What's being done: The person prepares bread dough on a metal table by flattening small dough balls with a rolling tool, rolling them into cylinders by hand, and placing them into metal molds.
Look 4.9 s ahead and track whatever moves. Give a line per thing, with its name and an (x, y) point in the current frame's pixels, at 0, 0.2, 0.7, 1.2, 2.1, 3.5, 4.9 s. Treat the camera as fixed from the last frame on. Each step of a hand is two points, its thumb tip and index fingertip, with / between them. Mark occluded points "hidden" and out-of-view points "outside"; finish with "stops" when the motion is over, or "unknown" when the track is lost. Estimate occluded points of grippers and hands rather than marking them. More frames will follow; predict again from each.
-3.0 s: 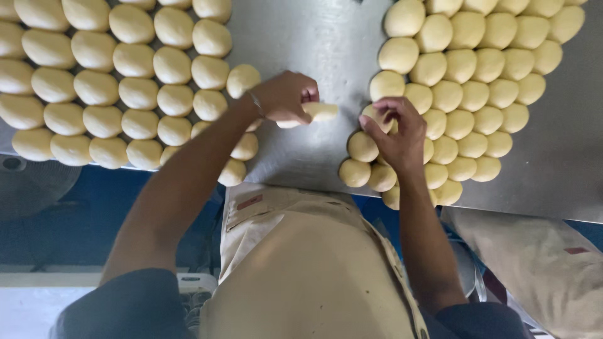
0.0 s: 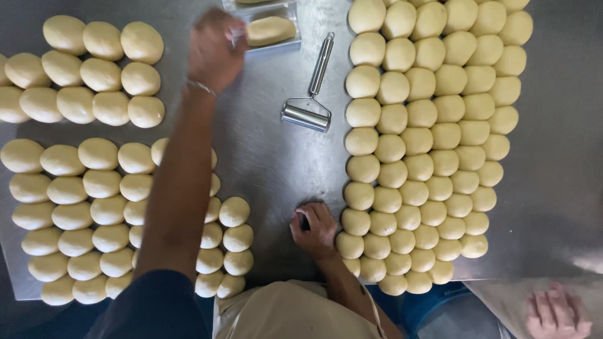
metal bread mold: (268, 19) (277, 28) (273, 43) (287, 13) stops
left hand: (245, 34)/(242, 29) (266, 70)/(269, 66) (252, 32)/(241, 11) (215, 169)/(217, 168) outside outside outside
right hand: (296, 213)/(299, 211) (297, 214)/(300, 212) (259, 11)/(256, 15) (245, 52)/(248, 51) (279, 252)/(294, 244) (249, 252)/(263, 249) (254, 252)/(269, 249)

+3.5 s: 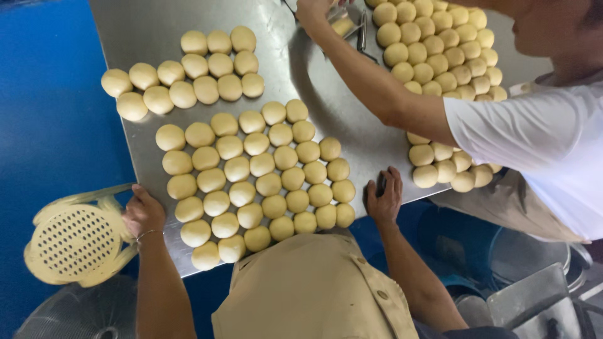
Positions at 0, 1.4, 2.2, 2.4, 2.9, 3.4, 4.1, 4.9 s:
pale dough ball: (330, 148) (330, 148) (330, 148) (330, 148) (335, 143) (332, 144) (331, 144) (364, 123)
left hand: (136, 184)/(144, 196) (146, 179)/(156, 192) (151, 186)/(160, 195) (151, 190)/(159, 198) (157, 193)/(169, 204) (159, 195)/(171, 206) (157, 198)/(171, 209) (354, 136)/(345, 105)
right hand: (372, 181)/(383, 172) (377, 177)/(389, 168) (377, 166)/(387, 155) (380, 161)/(387, 155) (337, 139)/(344, 131) (328, 149)/(340, 139) (330, 148)/(341, 138) (368, 134)/(367, 121)

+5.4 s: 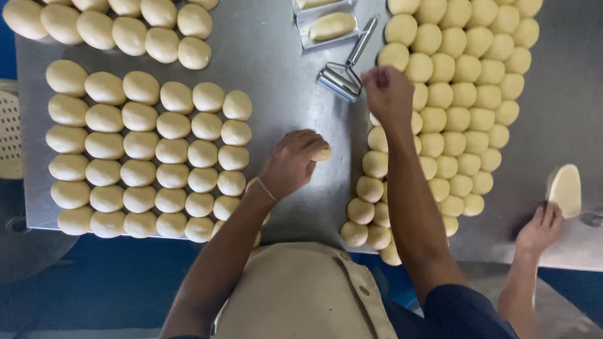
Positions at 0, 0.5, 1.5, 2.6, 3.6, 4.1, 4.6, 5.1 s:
rolled dough cylinder: (333, 26) (333, 26) (326, 49) (324, 46) (321, 42) (332, 34) (332, 34) hidden
pale dough ball: (318, 152) (316, 155) (316, 155) (316, 155) (316, 155) (316, 155) (335, 168) (315, 143)
steel dough roller: (347, 70) (347, 70) (347, 70) (347, 70) (347, 70) (347, 70) (356, 93) (386, 154)
metal bread mold: (326, 17) (326, 17) (320, 36) (320, 30) (327, 17) (327, 17) (327, 17) hidden
left hand: (312, 160)/(322, 149) (311, 74)/(309, 58) (312, 63)/(313, 54) (312, 64)/(309, 54) (309, 69)/(308, 52) (297, 60)/(297, 49) (340, 201)/(348, 179) (310, 174)/(321, 154)
right hand: (362, 76)/(372, 80) (360, 41)/(365, 23) (347, 63)/(346, 54) (345, 66)/(344, 56) (348, 72)/(344, 54) (360, 54)/(364, 50) (359, 74)/(373, 85) (405, 126)/(391, 138)

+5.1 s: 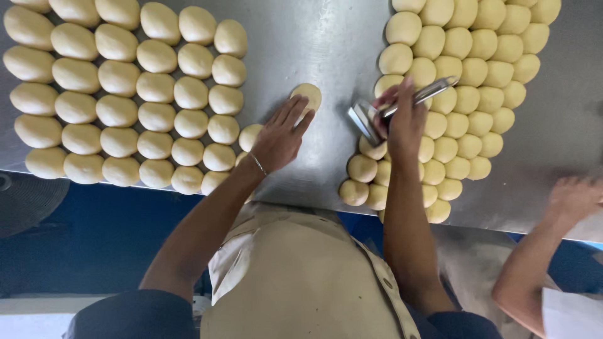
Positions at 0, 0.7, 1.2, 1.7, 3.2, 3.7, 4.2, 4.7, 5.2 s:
pale dough ball: (304, 100) (296, 92) (293, 93) (298, 95) (305, 84) (306, 84) (311, 77) (310, 73) (307, 63)
steel dough roller: (382, 117) (339, 121) (336, 97) (339, 96) (319, 50) (315, 66) (311, 62) (323, 39) (328, 48)
left hand: (298, 134)/(310, 113) (296, 127)/(305, 99) (294, 129)/(301, 106) (298, 131)/(305, 111) (304, 156)/(308, 132) (309, 141)/(312, 111) (311, 148)/(315, 117) stops
right hand: (406, 84)/(389, 98) (351, 100)/(343, 116) (372, 93)/(355, 107) (395, 106)/(370, 127) (354, 61)/(342, 72) (348, 70)/(340, 86) (341, 71)/(336, 76) (359, 45)/(349, 50) (366, 54)/(360, 56)

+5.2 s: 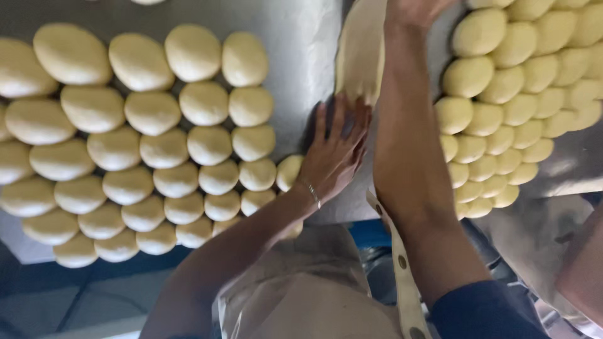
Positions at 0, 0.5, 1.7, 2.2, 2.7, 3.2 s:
pale dough ball: (363, 49) (374, 51) (387, 61) (366, 73) stops
steel dough roller: (412, 45) (423, 64) (377, 125) (368, 136) (359, 151) (449, 96)
left hand: (367, 154)/(371, 117) (370, 38)/(388, 27) (389, 31)/(385, 33) (368, 39)/(381, 40) (381, 34)/(393, 34) (346, 154)/(353, 125)
right hand: (454, 20)/(443, 25) (474, 79)/(469, 96) (408, 118)/(381, 138) (395, 123)/(389, 146) (388, 143)/(379, 159) (523, 92)/(503, 103)

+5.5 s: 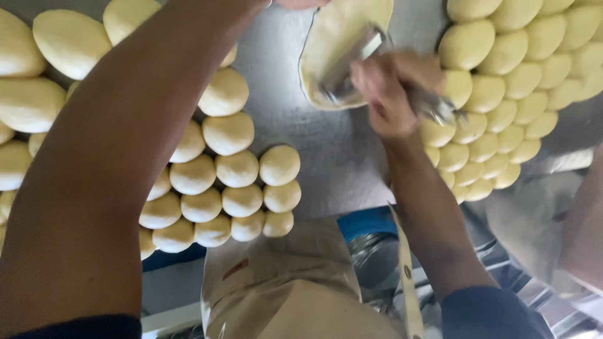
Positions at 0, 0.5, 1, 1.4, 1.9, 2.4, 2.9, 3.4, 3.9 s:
pale dough ball: hidden (337, 36) (322, 52) (331, 75) (338, 77) stops
steel dough roller: (372, 75) (460, 39) outside outside outside outside outside outside hidden
right hand: (390, 79)/(386, 80) outside outside (365, 26)/outside (381, 51)/(373, 43) (361, 47)/(364, 23) (368, 62)/(373, 59) (358, 63)/(363, 45) (351, 65)/(353, 51)

